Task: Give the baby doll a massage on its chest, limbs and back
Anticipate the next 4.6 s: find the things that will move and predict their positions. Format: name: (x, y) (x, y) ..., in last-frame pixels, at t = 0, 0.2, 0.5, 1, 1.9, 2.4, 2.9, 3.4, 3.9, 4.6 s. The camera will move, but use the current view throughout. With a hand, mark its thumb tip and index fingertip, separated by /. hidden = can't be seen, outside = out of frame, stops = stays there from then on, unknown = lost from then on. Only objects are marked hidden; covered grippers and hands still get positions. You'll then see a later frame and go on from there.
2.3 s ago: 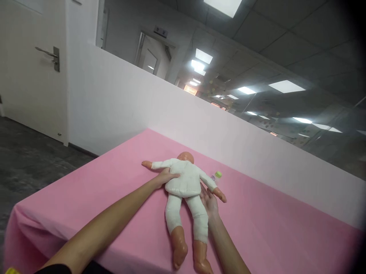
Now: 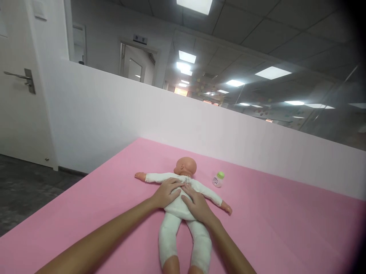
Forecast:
left hand: (181, 190)/(187, 185) (180, 190)/(187, 185) (184, 197)/(189, 184) (183, 199)/(188, 189) (180, 193)/(187, 189) (182, 192)/(188, 190) stops
right hand: (183, 196)/(180, 185) (182, 196)/(181, 185) (187, 194)/(184, 186) (193, 194)/(189, 192) (194, 197)/(191, 196) (194, 200)/(192, 191) (196, 199)/(193, 193) (198, 198)/(193, 192) (197, 196)/(194, 189) (197, 198)/(195, 192)

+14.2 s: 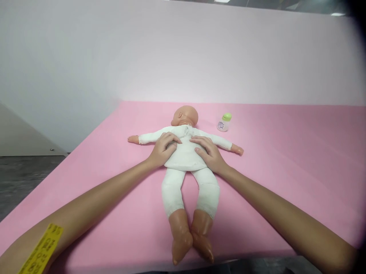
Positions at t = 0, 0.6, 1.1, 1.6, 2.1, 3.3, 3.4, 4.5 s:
left hand: (174, 144)/(181, 145) (173, 145)/(180, 146) (174, 145)/(180, 146) (174, 143)/(180, 144) (178, 142)/(180, 141) (177, 149)/(183, 144) (180, 154)/(185, 146) (176, 156)/(182, 145)
right hand: (195, 148)/(189, 141) (194, 149)/(188, 142) (195, 149)/(189, 142) (194, 147)/(188, 141) (194, 145)/(190, 138) (195, 144)/(190, 139) (194, 149)/(189, 141) (191, 156)/(185, 147)

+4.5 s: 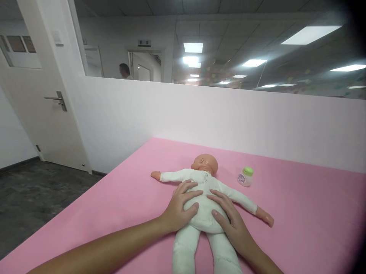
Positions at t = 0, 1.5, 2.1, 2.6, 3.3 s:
left hand: (198, 204)/(204, 193) (192, 193)/(198, 195) (193, 197)/(197, 196) (194, 196)/(199, 196) (195, 197)/(202, 193)

